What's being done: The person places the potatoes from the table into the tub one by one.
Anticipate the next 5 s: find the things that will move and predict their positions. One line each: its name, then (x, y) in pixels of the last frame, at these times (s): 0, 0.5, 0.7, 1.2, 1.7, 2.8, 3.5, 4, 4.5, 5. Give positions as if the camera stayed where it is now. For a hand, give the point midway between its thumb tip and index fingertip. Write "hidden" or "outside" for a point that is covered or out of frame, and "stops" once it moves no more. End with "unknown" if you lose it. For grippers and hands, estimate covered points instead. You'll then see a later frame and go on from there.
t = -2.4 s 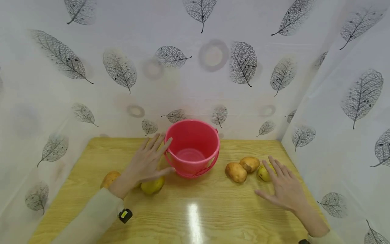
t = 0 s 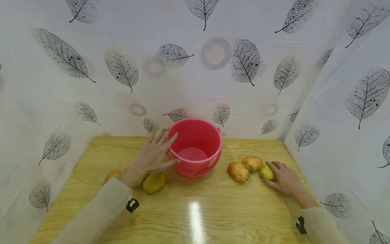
yellow-green potato: (268, 172) (271, 174) (272, 175) (275, 174) (270, 169) (250, 153) (229, 139) (213, 137) (203, 137) (199, 138)
right hand: (265, 171) (268, 174) (270, 175) (272, 174) (265, 169) (243, 154) (222, 140) (207, 138) (198, 140) (194, 141)

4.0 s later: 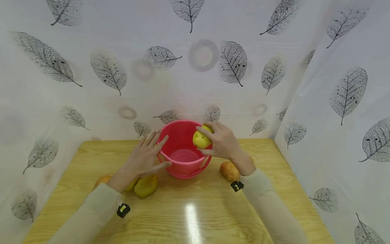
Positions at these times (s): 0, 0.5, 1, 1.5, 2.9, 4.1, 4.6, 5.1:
yellow-green potato: (203, 138) (193, 138) (189, 140) (189, 141) (190, 151) stops
right hand: (197, 139) (189, 141) (185, 143) (184, 144) (207, 150) (234, 167) (241, 166) (244, 164)

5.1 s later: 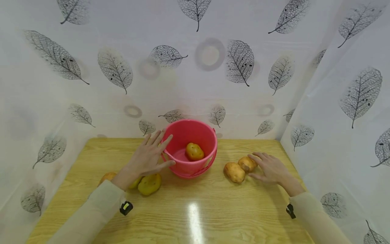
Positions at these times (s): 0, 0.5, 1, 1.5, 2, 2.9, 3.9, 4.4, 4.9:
brown potato: (247, 163) (247, 163) (247, 164) (250, 165) (253, 165) (257, 160) (245, 151) (234, 143) (223, 134)
right hand: (249, 165) (246, 165) (245, 165) (249, 166) (252, 166) (256, 160) (244, 151) (233, 142) (222, 134)

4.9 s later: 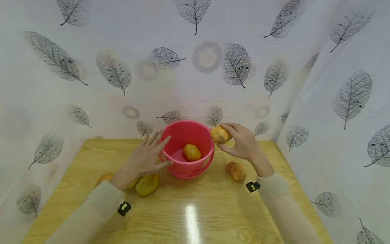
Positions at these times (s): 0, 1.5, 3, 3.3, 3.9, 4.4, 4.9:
brown potato: (221, 134) (190, 139) (181, 159) stops
right hand: (220, 135) (189, 140) (184, 143) (185, 141) (192, 143) (202, 150) (213, 157)

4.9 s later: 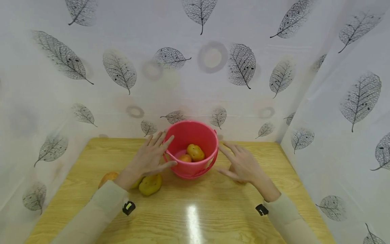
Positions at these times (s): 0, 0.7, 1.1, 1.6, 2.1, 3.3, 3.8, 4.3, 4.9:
brown potato: (238, 173) (238, 173) (238, 173) (238, 173) (237, 172) (240, 172) (239, 165) (237, 157) (233, 145)
right hand: (217, 157) (225, 166) (227, 168) (230, 170) (232, 171) (234, 171) (233, 164) (231, 156) (227, 142)

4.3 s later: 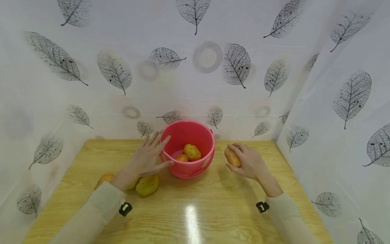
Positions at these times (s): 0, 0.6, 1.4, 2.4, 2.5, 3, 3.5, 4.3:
brown potato: (233, 156) (228, 144) (213, 137) (193, 139) (191, 139) (186, 143) (178, 147) (178, 147)
right hand: (228, 155) (223, 142) (207, 135) (187, 140) (184, 141) (180, 144) (178, 145) (184, 140)

